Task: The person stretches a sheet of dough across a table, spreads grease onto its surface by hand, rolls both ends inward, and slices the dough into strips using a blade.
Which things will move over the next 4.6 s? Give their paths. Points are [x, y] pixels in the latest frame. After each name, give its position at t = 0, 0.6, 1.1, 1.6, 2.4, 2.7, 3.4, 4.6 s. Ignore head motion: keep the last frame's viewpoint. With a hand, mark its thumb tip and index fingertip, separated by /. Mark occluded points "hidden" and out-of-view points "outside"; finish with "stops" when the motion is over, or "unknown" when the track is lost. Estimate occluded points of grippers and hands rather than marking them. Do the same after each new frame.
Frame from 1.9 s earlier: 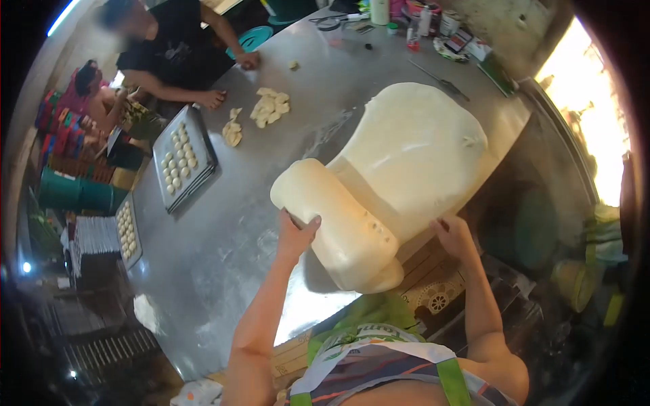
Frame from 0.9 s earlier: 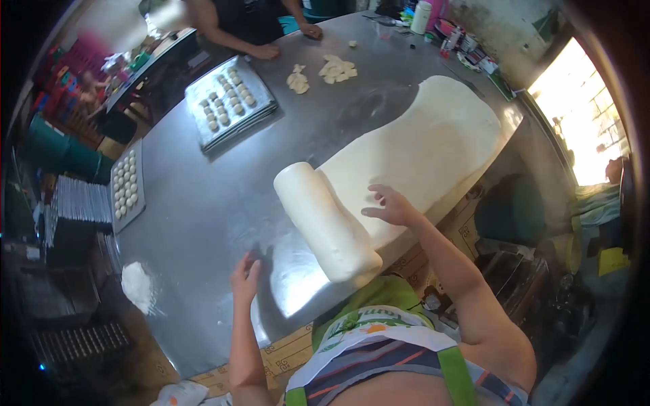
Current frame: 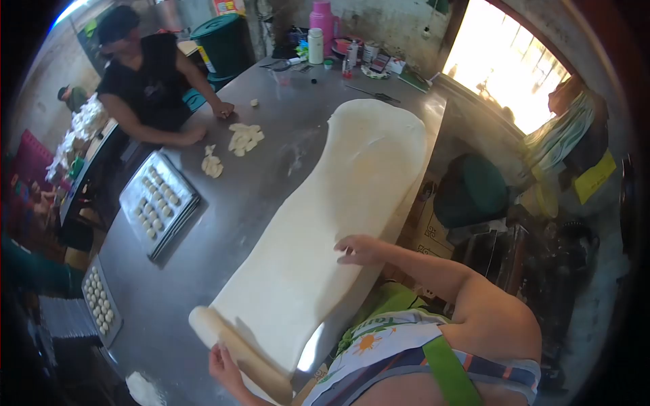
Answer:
large pale dough sheet: [317, 239] [376, 154] [381, 143] [369, 164] [348, 198] [334, 219] [300, 263] [318, 250]
left hand: [225, 347]/[220, 343] [352, 117]/[349, 114] [366, 99]/[366, 98] [358, 110]/[362, 111] [375, 120]/[363, 123] [359, 138]/[345, 145] [299, 243]/[283, 237] [440, 186]/[420, 178]
right hand: [340, 261]/[338, 250] [404, 107]/[406, 110] [416, 109]/[419, 108] [415, 127]/[420, 126] [404, 137]/[404, 136] [408, 173]/[405, 165] [339, 221]/[321, 208] [423, 120]/[420, 122]

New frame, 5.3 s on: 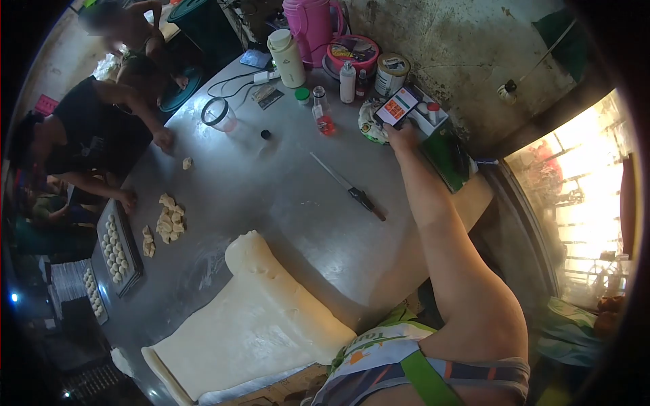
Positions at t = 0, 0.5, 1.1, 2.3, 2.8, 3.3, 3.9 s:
long black-handled knife: [351, 190] [351, 190] [351, 190] [328, 273] [239, 397] outside outside
left hand: [318, 376]/[312, 363] [316, 378]/[312, 366] [316, 375]/[313, 366] [284, 389]/[284, 386] [227, 394]/[227, 389] outside outside
right hand: [386, 124]/[396, 120] [383, 130]/[396, 120] [388, 136]/[398, 127] [327, 286]/[331, 285] [257, 405]/[257, 400] outside outside

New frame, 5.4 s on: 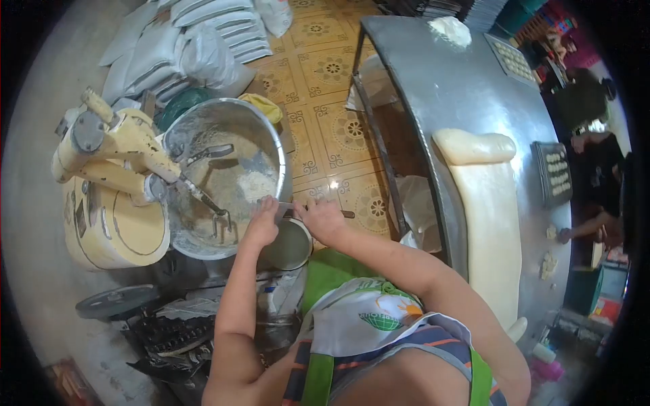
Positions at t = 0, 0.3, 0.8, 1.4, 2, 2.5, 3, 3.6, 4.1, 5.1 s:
long black-handled knife: [305, 208] [380, 224] [465, 297] [496, 257] [474, 293] [493, 268] [453, 302] [459, 303] [501, 280] [489, 296]
left hand: [271, 224]/[275, 200] [282, 216]/[265, 198] [426, 223]/[437, 199] [449, 226]/[467, 212] stops
right hand: [310, 218]/[303, 205] [400, 248]/[402, 233] [468, 312]/[475, 307] [498, 268]/[510, 263] [476, 311]/[488, 306] [492, 284]/[504, 278] [449, 325]/[462, 317] [468, 318]/[476, 310] [507, 288]/[515, 284] [487, 313]/[500, 307]

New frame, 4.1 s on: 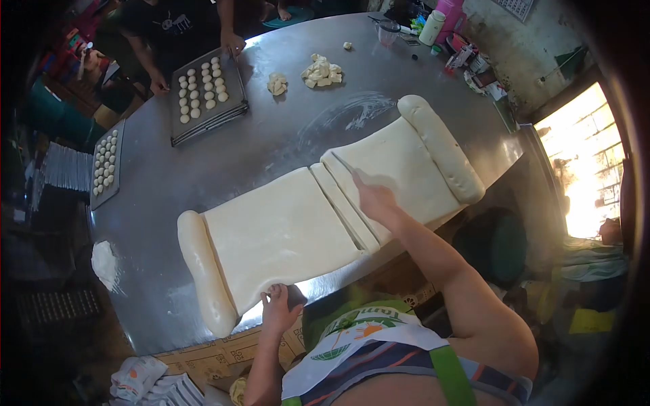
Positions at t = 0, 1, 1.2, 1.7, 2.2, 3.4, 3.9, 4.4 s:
long black-handled knife: [352, 173] [375, 186] [339, 153] [413, 255] [402, 192] stops
left hand: [301, 309]/[282, 285] [304, 302]/[281, 283] [302, 302]/[279, 285] [299, 295]/[276, 279] [295, 292]/[277, 280] [431, 227]/[425, 209] [464, 192]/[461, 171] [472, 182]/[468, 160]
right hand: [363, 193]/[356, 171] [398, 214]/[389, 190] [352, 166]/[350, 151] [436, 283]/[429, 263] [434, 221]/[440, 198] [498, 124]/[497, 117] [493, 87]/[499, 79] [492, 88]/[497, 78]

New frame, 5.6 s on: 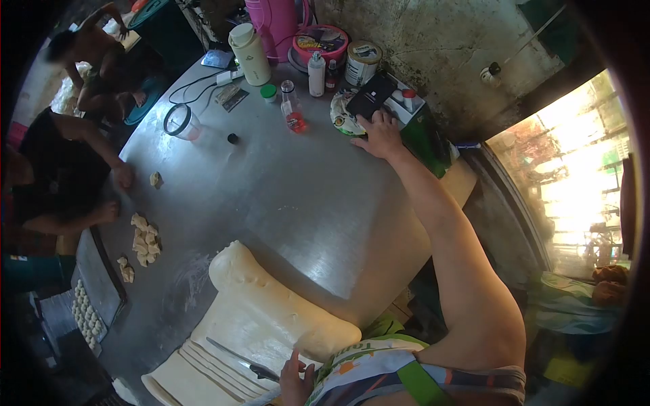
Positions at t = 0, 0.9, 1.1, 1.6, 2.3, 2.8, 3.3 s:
right hand: [358, 138]/[362, 114] [386, 109]/[396, 86] [389, 110]/[401, 87] [367, 136]/[372, 112] [389, 110]/[400, 87] [388, 110]/[395, 85] [400, 149]/[415, 120]

